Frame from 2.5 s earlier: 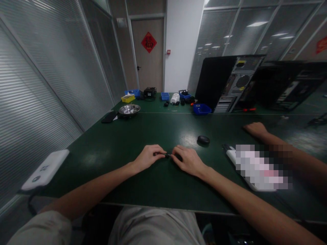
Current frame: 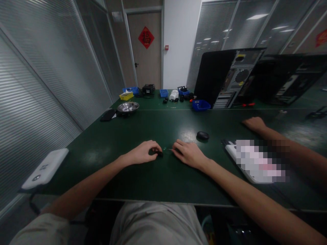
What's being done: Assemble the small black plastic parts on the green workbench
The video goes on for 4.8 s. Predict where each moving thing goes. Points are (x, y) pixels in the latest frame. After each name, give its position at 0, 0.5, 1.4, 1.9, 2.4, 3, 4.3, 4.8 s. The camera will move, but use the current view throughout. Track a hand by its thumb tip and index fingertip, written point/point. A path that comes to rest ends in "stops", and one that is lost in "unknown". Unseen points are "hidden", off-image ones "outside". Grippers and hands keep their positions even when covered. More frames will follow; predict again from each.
small black plastic part: (156, 152) (163, 148) (100, 131) (100, 131) (101, 130) (100, 131) (163, 150) (163, 150)
left hand: (158, 156)/(163, 153) (167, 151)/(167, 149) (103, 132)/(105, 130) (101, 130)/(102, 129) (100, 131)/(103, 131) (99, 131)/(101, 130) (166, 152)/(168, 148) (166, 153)/(170, 151)

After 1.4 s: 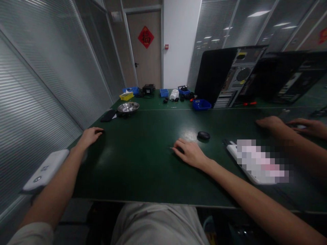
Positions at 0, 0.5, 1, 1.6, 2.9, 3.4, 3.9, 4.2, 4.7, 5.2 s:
small black plastic part: (100, 131) (100, 131) (101, 131) (100, 131) (163, 150) (163, 151) (162, 150) (162, 149) (162, 150) (159, 149)
left hand: (103, 133)/(104, 131) (101, 131)/(102, 130) (100, 132)/(103, 131) (99, 131)/(101, 131) (166, 153)/(168, 149) (166, 153)/(170, 151) (167, 153)/(170, 151) (167, 151)/(170, 148) (166, 152)/(172, 149) (163, 151)/(167, 149)

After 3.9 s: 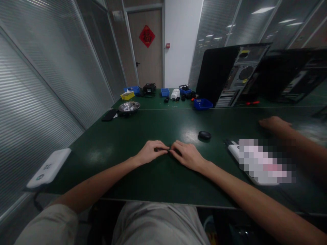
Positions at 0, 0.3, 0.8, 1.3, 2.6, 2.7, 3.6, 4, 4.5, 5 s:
small black plastic part: (163, 150) (163, 149) (162, 149) (160, 148) (97, 130) (97, 130) (96, 130) (96, 130) (136, 132) (165, 149)
small screwdriver: (176, 151) (177, 150) (177, 149) (179, 147) (180, 145) (180, 144) (180, 145) (180, 145) (179, 146) (180, 149)
left hand: (168, 153)/(170, 151) (168, 150)/(171, 148) (166, 152)/(173, 148) (164, 151)/(167, 148) (98, 132)/(99, 129) (99, 132)/(100, 130) (96, 131)/(97, 131) (97, 131)/(97, 131) (138, 134)/(138, 133) (168, 153)/(169, 148)
right hand: (172, 152)/(173, 151) (172, 150)/(173, 151) (174, 149)/(175, 149) (176, 148)/(178, 147) (178, 147)/(178, 146) (178, 147)/(178, 146) (177, 147)/(177, 146) (177, 147)/(177, 146) (176, 146)/(176, 148) (176, 150)/(175, 150)

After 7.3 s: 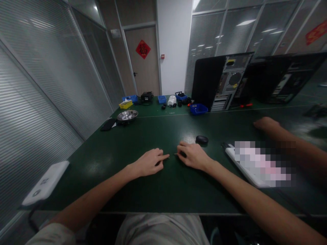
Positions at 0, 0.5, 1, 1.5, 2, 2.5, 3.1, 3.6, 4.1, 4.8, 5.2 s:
small black plastic part: (159, 162) (162, 160) (120, 138) (91, 140) (90, 140) (90, 140) (100, 138) (162, 155) stops
small screwdriver: (181, 154) (180, 153) (180, 154) (179, 154) (180, 152) (180, 153) (180, 153) (177, 156) (175, 156) stops
left hand: (164, 163)/(171, 157) (166, 164)/(171, 160) (122, 140)/(124, 138) (94, 140)/(95, 138) (91, 141)/(93, 139) (92, 141)/(92, 140) (102, 138)/(101, 138) (164, 157)/(166, 156) stops
right hand: (178, 155)/(180, 155) (178, 154)/(180, 154) (178, 155)/(179, 155) (177, 155)/(179, 155) (177, 155)/(178, 154) (177, 155)/(179, 154) (177, 155)/(179, 154) (174, 156)/(175, 156) (173, 157)/(174, 157) (170, 158)/(171, 158) (170, 157)/(171, 156)

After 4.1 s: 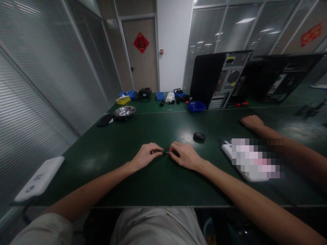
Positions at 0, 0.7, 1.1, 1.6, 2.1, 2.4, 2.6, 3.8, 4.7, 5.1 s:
small black plastic part: (159, 152) (159, 153) (159, 151) (160, 152) (158, 153) (164, 153) (159, 147) (92, 136) (92, 135) (117, 133)
left hand: (162, 154)/(165, 151) (163, 155)/(166, 153) (163, 154)/(166, 152) (163, 156)/(169, 150) (161, 157)/(167, 153) (167, 156)/(169, 153) (159, 150)/(162, 148) (94, 138)/(94, 136) (94, 137)/(92, 136) (118, 134)/(120, 134)

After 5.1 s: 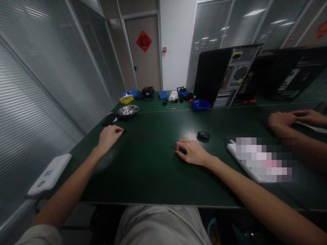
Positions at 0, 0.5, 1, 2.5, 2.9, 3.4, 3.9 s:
small black plastic part: (121, 131) (163, 153) (163, 153) (165, 154) (161, 157) (165, 154) (101, 133)
left hand: (122, 133)/(123, 132) (167, 155)/(168, 154) (167, 156)/(169, 153) (168, 158)/(173, 149) (165, 158)/(172, 152) (166, 156)/(172, 155) (106, 134)/(107, 133)

